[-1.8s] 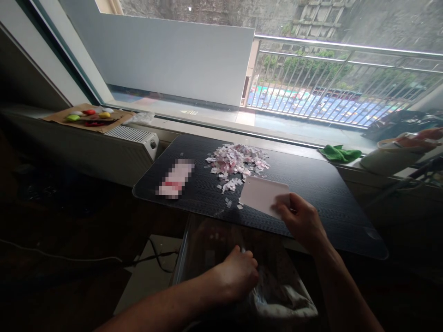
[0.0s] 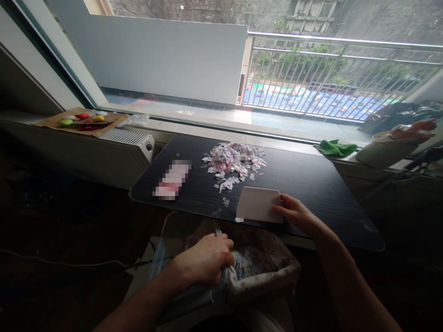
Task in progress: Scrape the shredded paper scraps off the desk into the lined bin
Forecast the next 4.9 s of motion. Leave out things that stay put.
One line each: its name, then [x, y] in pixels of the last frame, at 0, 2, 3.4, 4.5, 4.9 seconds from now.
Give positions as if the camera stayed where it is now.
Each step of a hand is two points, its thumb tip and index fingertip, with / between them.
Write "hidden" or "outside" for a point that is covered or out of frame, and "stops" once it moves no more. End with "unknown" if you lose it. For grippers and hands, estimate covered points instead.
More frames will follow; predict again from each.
pale pink plastic scraper: [260, 205] [244, 206] [250, 182] [257, 187] [250, 185]
bin with plastic bag liner: [260, 263] hidden [281, 283] [276, 274] [272, 271]
clear plastic container: [186, 258] hidden [213, 261] [208, 256] [204, 252]
right hand: [270, 208]/[269, 205] [257, 209]/[256, 204] [260, 191]/[262, 190] [270, 193]/[270, 192] [265, 191]/[262, 187]

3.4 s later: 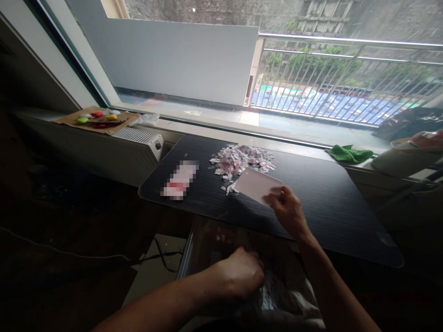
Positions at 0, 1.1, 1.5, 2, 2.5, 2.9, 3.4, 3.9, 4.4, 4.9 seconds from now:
pale pink plastic scraper: [259, 186] [266, 191] [259, 189] [261, 193] [262, 191] [271, 193] [273, 202] [268, 204] [271, 211] [272, 204]
bin with plastic bag liner: [288, 293] [283, 283] [279, 280] [278, 278] [277, 279] [274, 276] [269, 275] [269, 275] [263, 270] [261, 267]
clear plastic container: [218, 264] [213, 259] [209, 254] [207, 253] [206, 254] [203, 253] [198, 253] [198, 252] [191, 249] [189, 249]
left hand: [250, 286]/[249, 287] [243, 281]/[241, 285] [240, 280]/[237, 283] [237, 280]/[236, 282] [236, 279]/[236, 282] [231, 279]/[233, 283] [227, 277]/[231, 283] [227, 276]/[230, 282] [217, 270]/[225, 278] [218, 268]/[225, 276]
right hand: [269, 196]/[270, 194] [280, 199]/[279, 197] [274, 196]/[271, 192] [274, 198]/[272, 197] [277, 199]/[276, 196] [286, 202]/[285, 201] [289, 209]/[288, 207] [283, 209]/[283, 207] [285, 216]/[283, 214] [286, 213]/[285, 210]

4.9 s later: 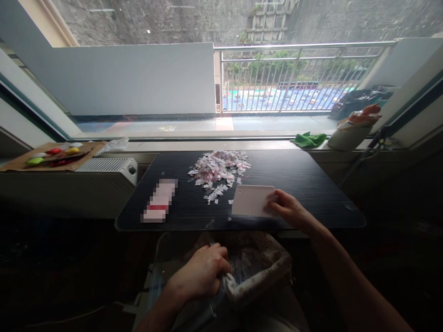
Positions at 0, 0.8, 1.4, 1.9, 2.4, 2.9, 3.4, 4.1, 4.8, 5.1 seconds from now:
pale pink plastic scraper: [253, 201] [250, 210] [253, 187] [251, 187] [239, 199] [232, 212] [237, 201] [234, 190] [231, 195] [232, 194]
bin with plastic bag liner: [256, 265] [255, 264] [292, 285] [287, 280] [286, 280] [286, 279] [285, 279] [281, 279] stops
clear plastic container: [182, 270] [182, 271] [221, 273] [218, 272] stops
left hand: [215, 280]/[224, 286] [215, 279]/[224, 285] [251, 293]/[254, 294] [248, 293]/[251, 291] [251, 292]/[252, 288] [254, 289]/[254, 287] [252, 288]/[254, 290] stops
right hand: [267, 206]/[266, 203] [264, 212]/[264, 209] [263, 193]/[263, 189] [259, 195]/[259, 193] [249, 205]/[250, 204] [246, 213]/[247, 212] [250, 204]/[249, 202] [246, 191]/[245, 189] [246, 197]/[245, 196] [245, 197]/[244, 195]

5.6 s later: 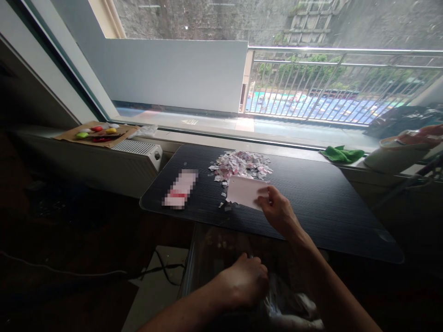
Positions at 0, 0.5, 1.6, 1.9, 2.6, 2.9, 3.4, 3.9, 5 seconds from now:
pale pink plastic scraper: [247, 193] [242, 199] [265, 206] [248, 203] [272, 204] [274, 215] [259, 195] [255, 193] [247, 200]
bin with plastic bag liner: [289, 293] [290, 294] [280, 280] [281, 281] [273, 273] [271, 273] [297, 299] [294, 296] [292, 296]
clear plastic container: [221, 268] [222, 269] [208, 265] [209, 265] [198, 264] [197, 263] [225, 269] stops
left hand: [257, 293]/[256, 296] [255, 296]/[255, 301] [242, 287]/[245, 290] [244, 287]/[247, 292] [228, 277]/[239, 287] [227, 275]/[239, 286] [254, 300]/[259, 298] [259, 294]/[258, 297] [258, 295]/[257, 299]
right hand: [258, 199]/[256, 195] [256, 204]/[254, 201] [279, 209]/[276, 208] [265, 207]/[262, 206] [285, 209]/[284, 206] [287, 219]/[285, 216] [272, 201]/[271, 199] [265, 200]/[264, 197] [261, 207]/[258, 203]

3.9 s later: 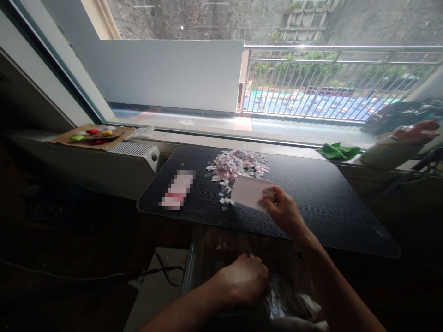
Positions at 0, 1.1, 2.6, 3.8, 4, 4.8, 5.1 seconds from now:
pale pink plastic scraper: [253, 193] [244, 199] [251, 200] [246, 205] [243, 201] [254, 204] [249, 201]
bin with plastic bag liner: [293, 294] [291, 294] [287, 280] [284, 283] stops
clear plastic container: [222, 268] [221, 269] [210, 265] stops
left hand: [258, 293]/[257, 297] [257, 294]/[256, 298] [242, 288]/[248, 291] [240, 294]/[244, 294] stops
right hand: [262, 199]/[261, 197] [258, 206]/[255, 202] [265, 203]/[264, 198] [259, 207]/[257, 204] [257, 204]/[254, 201] [266, 210]/[267, 208] [262, 207]/[263, 206]

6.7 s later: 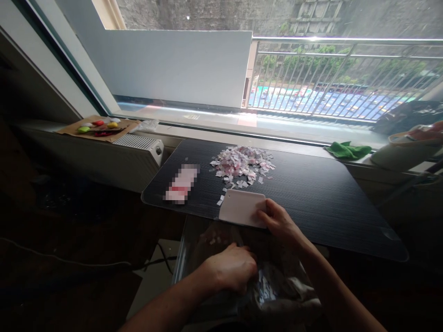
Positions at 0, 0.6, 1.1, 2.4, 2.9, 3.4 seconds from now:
pale pink plastic scraper: [242, 208] [249, 205] [251, 195] [263, 196] [273, 203] [269, 207]
bin with plastic bag liner: [283, 281] [284, 280] [284, 280] [280, 275] [275, 271] [261, 266]
clear plastic container: [210, 260] [210, 259] [210, 259] [207, 257] [199, 257] [189, 258]
left hand: [242, 286]/[247, 284] [243, 286]/[247, 285] [242, 288]/[246, 287] [237, 280]/[241, 285] [232, 277]/[237, 283] [220, 269]/[226, 278]
right hand: [258, 211]/[260, 212] [263, 213]/[264, 213] [266, 202]/[266, 201] [279, 202]/[278, 199] [288, 210]/[286, 206] [283, 211]/[281, 207]

